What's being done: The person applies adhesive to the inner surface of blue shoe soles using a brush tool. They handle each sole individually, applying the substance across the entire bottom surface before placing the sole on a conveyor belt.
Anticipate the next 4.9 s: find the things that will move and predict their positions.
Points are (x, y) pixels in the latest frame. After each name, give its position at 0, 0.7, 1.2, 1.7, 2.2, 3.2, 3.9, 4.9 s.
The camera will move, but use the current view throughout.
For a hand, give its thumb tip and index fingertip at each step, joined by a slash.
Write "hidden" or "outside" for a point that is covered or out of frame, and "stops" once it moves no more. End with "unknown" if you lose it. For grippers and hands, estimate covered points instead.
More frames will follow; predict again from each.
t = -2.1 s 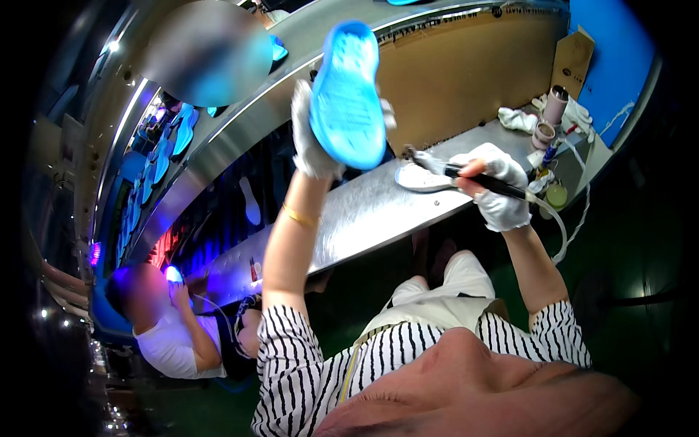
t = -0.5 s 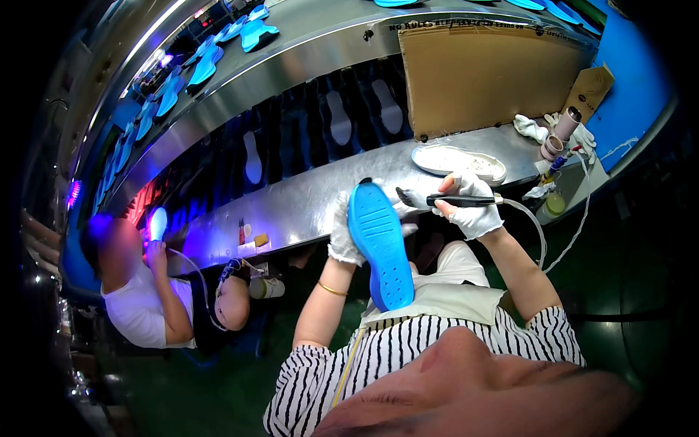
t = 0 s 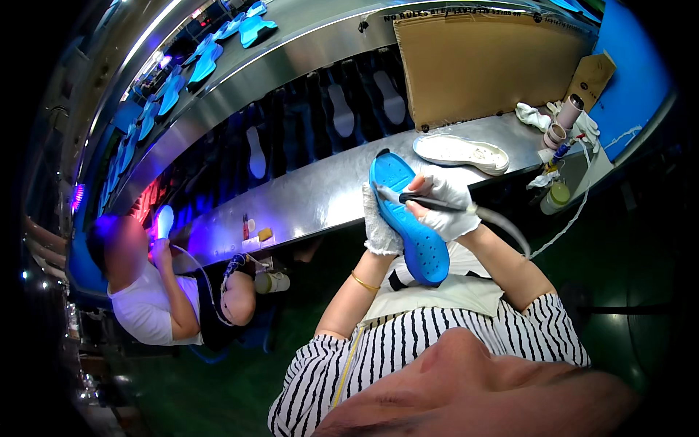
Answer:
black glue brush with hose: (424, 200) (433, 236) (430, 226) (427, 218) (435, 213) (442, 191) (436, 189) (447, 186)
blue shoe sole: (408, 219) (399, 231) (382, 191) (342, 171) (390, 158) (376, 153) (412, 213) (392, 179)
left hand: (363, 186)/(403, 175) (356, 197)/(409, 189) (348, 194)/(400, 179) (309, 192)/(360, 151) (360, 172)/(398, 155) (360, 127)/(379, 137) (380, 189)/(412, 182) (339, 181)/(388, 160)
right hand: (411, 205)/(414, 191) (426, 241)/(429, 232) (422, 232)/(426, 226) (421, 227)/(423, 215) (429, 228)/(426, 219) (435, 203)/(433, 199) (424, 191)/(429, 183) (435, 191)/(438, 184)

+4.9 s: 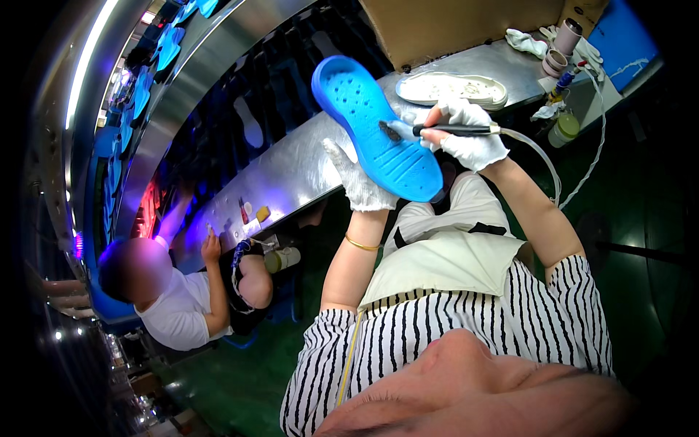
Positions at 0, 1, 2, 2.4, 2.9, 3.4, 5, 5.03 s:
black glue brush with hose: (439, 130) (428, 157) (428, 161) (446, 149) (448, 142) (426, 178) (425, 126) (436, 112)
blue shoe sole: (377, 131) (346, 95) (381, 86) (414, 114) (416, 119) (372, 99) (374, 119) (382, 115)
left hand: (319, 145)/(368, 111) (305, 122)/(347, 86) (325, 93)/(376, 81) (379, 91)/(404, 97) (390, 95)/(408, 99) (331, 110)/(379, 91) (336, 119)/(378, 104) (339, 116)/(382, 103)
right hand: (425, 138)/(428, 129) (418, 176)/(420, 171) (425, 170)/(426, 167) (442, 168)/(438, 164) (449, 155)/(445, 153) (413, 185)/(416, 177) (420, 134)/(420, 123) (425, 127)/(425, 117)

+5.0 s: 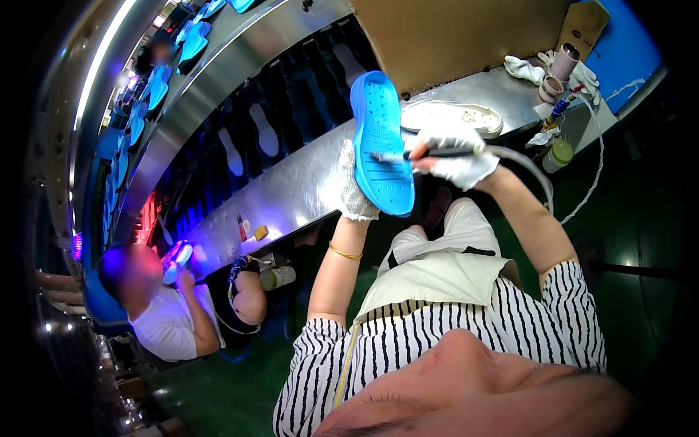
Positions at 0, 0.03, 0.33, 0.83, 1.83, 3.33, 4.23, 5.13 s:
black glue brush with hose: (428, 153) (439, 140) (439, 157) (499, 126) (472, 179) (406, 237) (412, 225) (416, 207)
blue shoe sole: (381, 144) (388, 141) (375, 118) outside outside hidden hidden hidden
blue shoe sole: hidden hidden hidden outside (297, 149) (378, 220) (323, 171) (379, 160)
left hand: (346, 142)/(385, 130) (348, 139)/(389, 129) (334, 113)/(379, 110) outside (167, 128)/(194, 151) (318, 192)/(374, 169) (290, 198)/(341, 146) (367, 132)/(381, 136)
right hand: (423, 160)/(424, 151) (429, 155)/(429, 145) (444, 165)/(441, 162) (487, 136)/(498, 131) (465, 179)/(468, 174) (403, 239)/(404, 234) (407, 231)/(408, 227) (418, 221)/(413, 221)

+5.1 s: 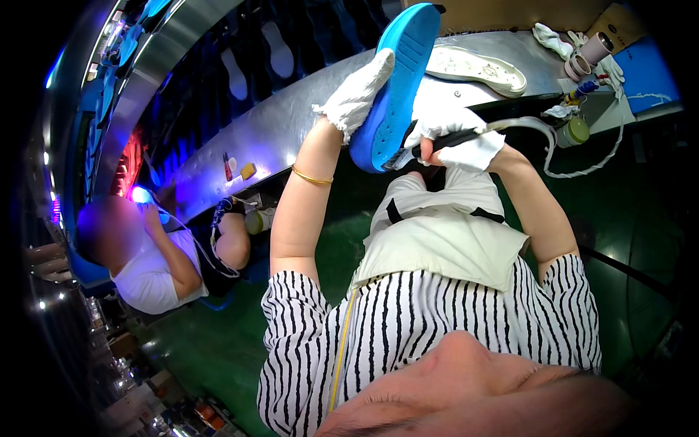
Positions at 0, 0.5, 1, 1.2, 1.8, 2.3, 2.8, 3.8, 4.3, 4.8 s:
black glue brush with hose: (435, 144) (440, 112) (463, 103) (466, 103) (440, 149) (444, 144) (465, 111) (441, 146) (436, 119) (462, 112)
blue shoe sole: (396, 90) (386, 84) (355, 113) (394, 126) (395, 116) (371, 104) (383, 84) (362, 59) (384, 49) (415, 83)
left hand: (390, 55)/(399, 66) (380, 42)/(393, 60) (323, 84)/(367, 81) (366, 107)/(411, 95) (357, 97)/(397, 83) (319, 95)/(361, 74) (326, 111)/(390, 76) (310, 86)/(363, 55) (325, 52)/(380, 42) (394, 52)/(417, 70)
right hand: (434, 160)/(431, 159) (442, 126)/(437, 124) (452, 108)/(462, 95) (451, 106)/(460, 93) (428, 145)/(428, 138) (429, 157)/(429, 145) (451, 114)/(454, 107) (430, 161)/(428, 155) (432, 134)/(436, 125) (450, 138)/(443, 132)

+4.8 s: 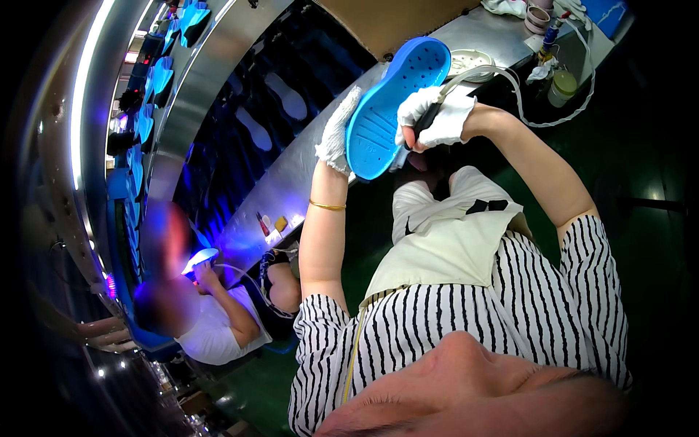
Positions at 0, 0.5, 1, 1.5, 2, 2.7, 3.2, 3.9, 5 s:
black glue brush with hose: (424, 120) (415, 125) (437, 56) (418, 131) (419, 79) (462, 76) (438, 96) (419, 145) (394, 170)
blue shoe sole: (388, 107) (394, 110) (389, 113) (366, 110) (353, 97) (159, 71) (159, 71) (159, 71) hidden
blue shoe sole: hidden hidden hidden hidden hidden outside (192, 22) (356, 235) (367, 169)
left hand: (353, 91)/(381, 97) (363, 95)/(386, 102) (347, 104)/(399, 102) (324, 110)/(362, 98) (308, 101)/(355, 85) outside (214, 30)/(203, 26) (280, 194)/(325, 173) (311, 153)/(353, 125)
right hand: (421, 147)/(414, 145) (415, 141)/(409, 134) (426, 65)/(428, 60) (414, 143)/(412, 139) (419, 95)/(417, 89) (453, 90)/(462, 81) (434, 110)/(438, 100) (409, 153)/(411, 139) (392, 177)/(390, 166)

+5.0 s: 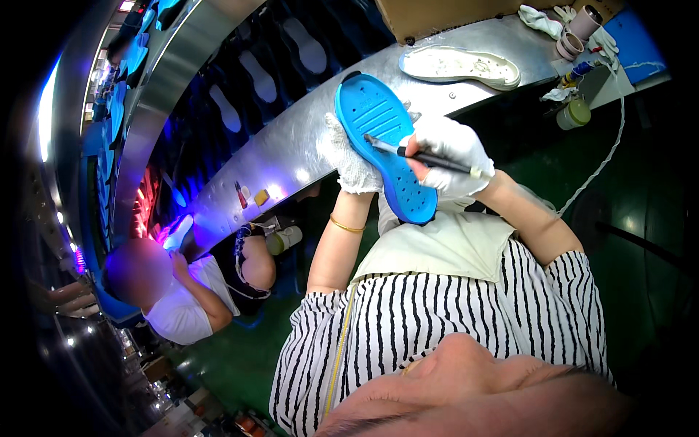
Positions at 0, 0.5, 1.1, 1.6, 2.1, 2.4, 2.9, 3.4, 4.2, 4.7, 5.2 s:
black glue brush with hose: (421, 156) (445, 169) (424, 168) (432, 149) (432, 144) (430, 136) (453, 101) (459, 98) (422, 169) (446, 130) (417, 171)
blue shoe sole: (384, 147) (388, 134) (315, 111) (344, 94) (393, 97) (386, 97) (325, 62) (399, 135) (379, 127) (378, 106) (341, 80)
left hand: (326, 119)/(376, 97) (348, 134)/(410, 112) (284, 144)/(334, 75) (293, 139)/(353, 77) (384, 67)/(393, 70) (388, 57)/(397, 70) (275, 62)/(319, 38) (360, 122)/(407, 104) (333, 114)/(370, 94) (324, 131)/(379, 93) (298, 120)/(340, 74)
right hand: (415, 162)/(418, 152) (434, 174)/(440, 164) (414, 179)/(413, 169) (429, 167)/(424, 159) (431, 161)/(425, 159) (431, 149)/(425, 147) (445, 118)/(445, 110) (441, 100)/(447, 90) (419, 173)/(413, 161) (432, 138)/(436, 132) (409, 175)/(407, 172)

